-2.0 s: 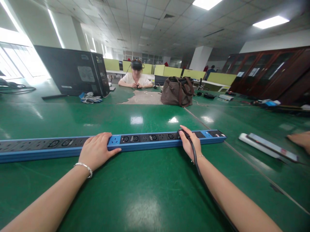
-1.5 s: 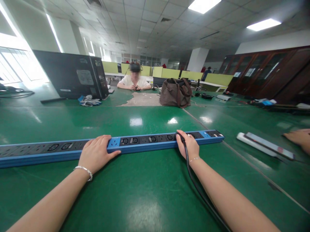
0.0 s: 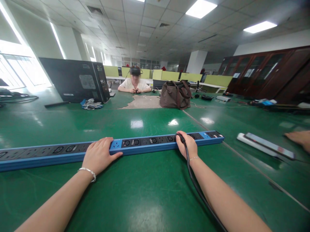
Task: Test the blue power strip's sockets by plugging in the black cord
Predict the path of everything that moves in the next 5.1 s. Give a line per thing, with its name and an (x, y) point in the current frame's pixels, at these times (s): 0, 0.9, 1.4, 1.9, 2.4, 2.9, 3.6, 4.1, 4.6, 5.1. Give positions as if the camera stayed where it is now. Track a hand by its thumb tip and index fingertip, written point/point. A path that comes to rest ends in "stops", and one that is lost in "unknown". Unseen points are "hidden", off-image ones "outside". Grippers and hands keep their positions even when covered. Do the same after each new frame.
black power cord with plug: (188, 162) (189, 163) (190, 163) (191, 163) (190, 162) (190, 164) (187, 165) (155, 165) (151, 166) (148, 165)
right hand: (178, 136)/(177, 133) (178, 137)/(176, 134) (177, 136)/(176, 134) (176, 136)/(176, 131) (177, 136)/(176, 131) (177, 136)/(175, 132) (171, 134)/(168, 131) (144, 135)/(145, 133) (144, 136)/(146, 129) (142, 137)/(143, 135)

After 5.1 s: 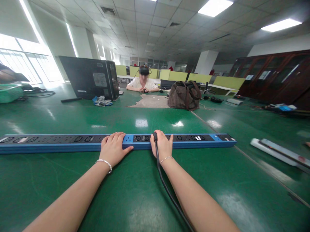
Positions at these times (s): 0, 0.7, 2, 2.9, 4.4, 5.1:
right hand: (153, 135)/(153, 133) (154, 136)/(154, 133) (153, 137)/(152, 134) (154, 136)/(153, 134) (154, 134)/(154, 133) (158, 128)/(157, 125)

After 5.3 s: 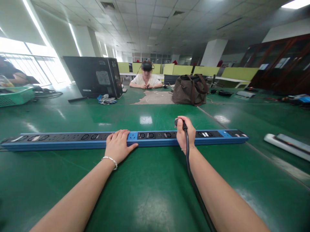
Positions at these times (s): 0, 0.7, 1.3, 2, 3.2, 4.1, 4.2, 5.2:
black power cord with plug: (187, 156) (208, 159) (210, 163) (205, 164) (204, 163) (239, 164) (239, 164) (234, 164)
right hand: (180, 119)/(178, 117) (197, 123)/(193, 123) (196, 130)/(193, 128) (192, 133)/(190, 130) (193, 132)/(196, 138) (223, 128)/(226, 128) (222, 129)/(225, 128) (219, 131)/(221, 129)

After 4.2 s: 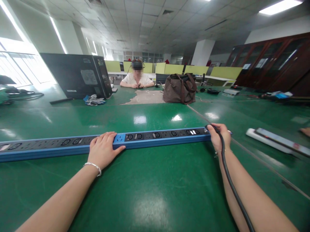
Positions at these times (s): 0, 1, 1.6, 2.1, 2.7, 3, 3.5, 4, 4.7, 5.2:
black power cord with plug: (224, 159) (220, 158) (220, 159) (219, 161) (221, 162) (221, 162) (219, 162) (237, 160) (233, 160) (228, 160)
right hand: (209, 126)/(211, 125) (206, 128)/(207, 126) (203, 130)/(204, 127) (206, 131)/(208, 129) (207, 131)/(208, 134) (206, 130)/(208, 134) (205, 130)/(207, 132) (223, 124)/(221, 124) (218, 128)/(218, 128) (213, 129)/(213, 128)

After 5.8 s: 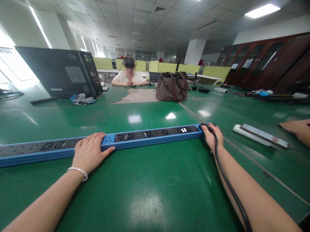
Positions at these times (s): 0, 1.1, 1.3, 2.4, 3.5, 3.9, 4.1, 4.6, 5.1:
black power cord with plug: (217, 155) (226, 154) (219, 155) (211, 156) (210, 156) (210, 156) (220, 152) (213, 153) (194, 156)
right hand: (203, 127)/(204, 127) (216, 123)/(215, 123) (206, 124)/(206, 124) (197, 128)/(198, 125) (196, 128)/(197, 126) (196, 127)/(196, 126) (207, 123)/(206, 122) (197, 124)/(197, 122) (177, 128)/(176, 125)

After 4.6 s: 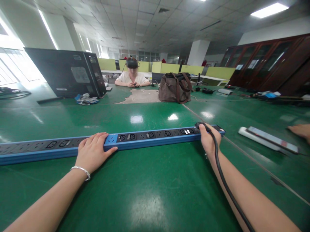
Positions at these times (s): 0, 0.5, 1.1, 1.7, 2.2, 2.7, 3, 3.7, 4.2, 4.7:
black power cord with plug: (217, 155) (196, 158) (189, 159) (190, 160) (189, 162) (189, 160) (201, 159) (157, 163) (147, 162) (154, 162)
right hand: (201, 125)/(200, 124) (179, 129)/(179, 126) (176, 130)/(176, 126) (176, 132)/(176, 127) (176, 132)/(176, 127) (176, 131)/(175, 128) (189, 125)/(184, 123) (142, 132)/(142, 129) (139, 133)/(142, 127) (142, 130)/(142, 127)

